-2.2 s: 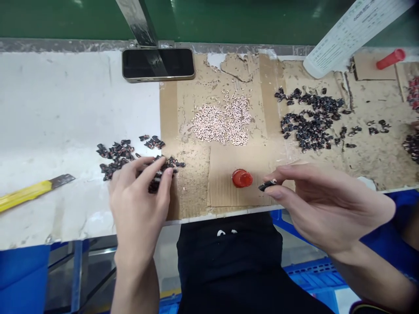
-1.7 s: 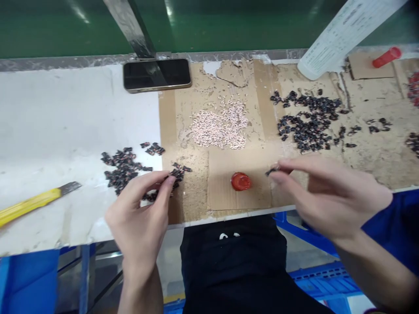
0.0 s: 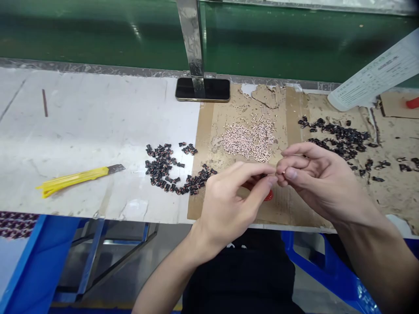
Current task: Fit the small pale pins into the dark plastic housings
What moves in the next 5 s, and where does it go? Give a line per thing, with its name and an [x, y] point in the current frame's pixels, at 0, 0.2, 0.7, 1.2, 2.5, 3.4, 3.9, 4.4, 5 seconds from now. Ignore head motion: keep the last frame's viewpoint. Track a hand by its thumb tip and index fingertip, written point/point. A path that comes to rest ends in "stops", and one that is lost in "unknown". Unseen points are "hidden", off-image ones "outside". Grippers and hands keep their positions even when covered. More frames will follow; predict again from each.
dark plastic housing: hidden hidden hidden hidden [267, 200] [269, 202] [288, 174] hidden hidden
small pale pin: hidden hidden [279, 183] hidden [281, 201] [271, 201] hidden hidden hidden
left hand: [276, 178]/[282, 174] [281, 183]/[292, 179] [279, 184]/[284, 190] [280, 202]/[279, 207] [268, 202]/[266, 195] [273, 206]/[258, 199] [244, 186]/[243, 172] [215, 176]/[221, 174] [216, 167]/[226, 160]
right hand: [280, 174]/[280, 156] [278, 185]/[282, 165] [274, 186]/[276, 180] [276, 206]/[273, 203] [279, 202]/[278, 202] [270, 205]/[271, 199] [292, 179]/[296, 170] [257, 149]/[254, 141] [249, 140]/[242, 144]

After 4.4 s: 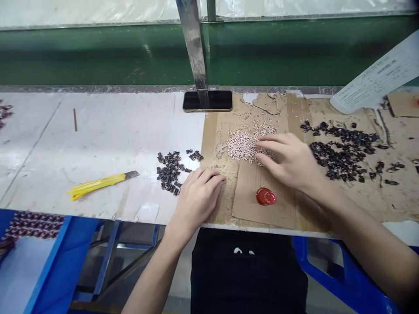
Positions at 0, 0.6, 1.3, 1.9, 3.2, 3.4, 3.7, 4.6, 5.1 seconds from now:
dark plastic housing: hidden [223, 174] hidden hidden [271, 200] [273, 203] [273, 203] [275, 204] [298, 171]
left hand: [220, 181]/[226, 179] [220, 172]/[230, 165] [278, 183]/[285, 177] [268, 188]/[275, 189] [268, 203]/[274, 197] [269, 205]/[276, 200] [268, 206]/[277, 201] [269, 202]/[270, 183] [218, 183]/[220, 179]
right hand: [260, 154]/[256, 147] [251, 146]/[245, 149] [284, 174]/[284, 167] [277, 189]/[275, 185] [284, 201]/[280, 203] [281, 201]/[279, 203] [277, 202]/[276, 205] [270, 211]/[287, 188] [305, 177]/[307, 168]

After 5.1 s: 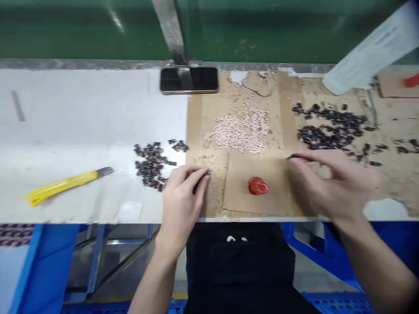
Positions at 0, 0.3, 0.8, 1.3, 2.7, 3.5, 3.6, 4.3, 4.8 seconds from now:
dark plastic housing: [292, 158] [300, 136] hidden hidden hidden hidden hidden hidden hidden
dark plastic housing: hidden hidden [192, 170] hidden hidden [261, 198] [262, 198] [260, 195] [318, 151]
left hand: [207, 176]/[210, 170] [205, 174]/[208, 171] [192, 172]/[195, 170] [220, 175]/[222, 167] [231, 188]/[238, 177] [257, 199]/[262, 193] [257, 199]/[262, 193] [264, 195]/[256, 195] [207, 171]/[213, 163]
right hand: [298, 164]/[302, 154] [298, 139]/[300, 135] [241, 141]/[235, 143] [255, 154]/[255, 143] [274, 193]/[269, 191] [270, 199]/[268, 199] [268, 199]/[265, 199] [263, 204]/[262, 195] [323, 151]/[321, 146]

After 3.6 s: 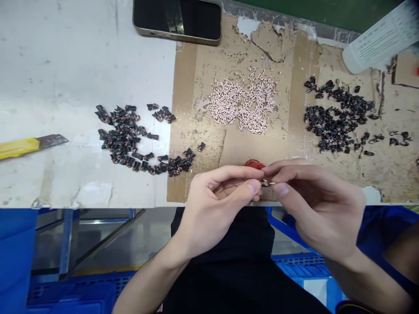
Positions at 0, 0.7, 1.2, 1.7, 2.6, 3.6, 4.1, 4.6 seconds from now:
dark plastic housing: [264, 183] [265, 180] [322, 135] hidden hidden hidden hidden hidden
small pale pin: hidden hidden hidden hidden hidden [278, 166] [276, 177] [265, 177]
left hand: [258, 184]/[267, 178] [273, 180]/[260, 180] [197, 148]/[205, 140] [194, 148]/[211, 133] [272, 162]/[292, 151] [298, 174]/[280, 174] [276, 177]/[276, 190] [239, 172]/[239, 166]
right hand: [271, 185]/[271, 185] [263, 190]/[271, 180] [327, 136]/[326, 130] [248, 118]/[242, 118] [286, 151]/[294, 138] [270, 171]/[280, 164] [271, 180]/[272, 179] [270, 179]/[269, 178]

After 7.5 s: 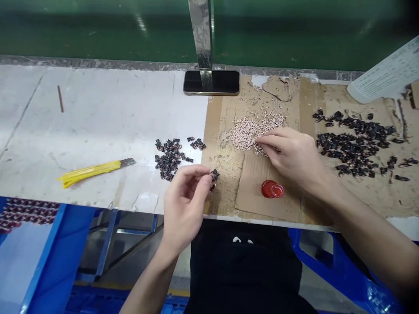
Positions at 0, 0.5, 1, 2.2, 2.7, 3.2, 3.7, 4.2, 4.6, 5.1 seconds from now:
dark plastic housing: [213, 174] hidden hidden [253, 184] [271, 194] [282, 198] [282, 198] [275, 196] hidden hidden
small pale pin: hidden [298, 155] hidden [281, 196] [292, 197] [288, 197] [290, 198] [298, 196] [312, 195] [288, 197]
left hand: [211, 176]/[212, 172] [256, 177]/[255, 175] [287, 182]/[297, 178] [258, 187]/[257, 182] [271, 194]/[272, 188] [284, 199]/[279, 193] [284, 199]/[280, 191] [278, 196]/[285, 194] [277, 193]/[279, 197] [253, 186]/[260, 194]
right hand: [264, 143]/[256, 145] [294, 153]/[296, 147] [296, 176]/[301, 168] [287, 200]/[284, 196] [291, 200]/[292, 198] [288, 198]/[287, 200] [289, 198]/[289, 200] [298, 195]/[298, 195] [311, 196]/[310, 193] [291, 201]/[289, 197]

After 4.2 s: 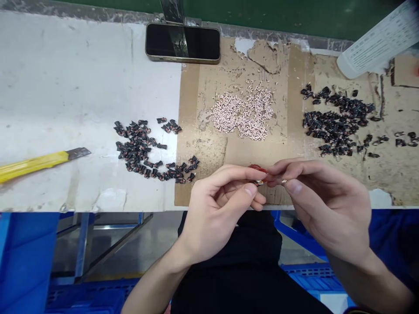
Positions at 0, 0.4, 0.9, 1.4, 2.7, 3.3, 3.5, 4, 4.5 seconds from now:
dark plastic housing: [259, 183] hidden hidden hidden [240, 177] [306, 204] [313, 203] [315, 202] [322, 196]
small pale pin: [283, 181] [297, 179] [272, 181] [267, 180] [284, 185] [314, 205] [319, 204] [317, 202] [322, 195]
left hand: [262, 183]/[269, 180] [261, 180]/[263, 184] [234, 173]/[242, 181] [227, 166]/[235, 183] [240, 173]/[249, 167] [301, 202]/[301, 194] [304, 201]/[309, 197] [306, 200]/[310, 200] [320, 199]/[307, 202]
right hand: [283, 180]/[284, 180] [296, 180]/[296, 177] [275, 185]/[274, 181] [271, 185]/[268, 181] [288, 187]/[290, 186] [309, 203]/[321, 210] [313, 203]/[328, 208] [312, 202]/[328, 208] [308, 201]/[337, 191]

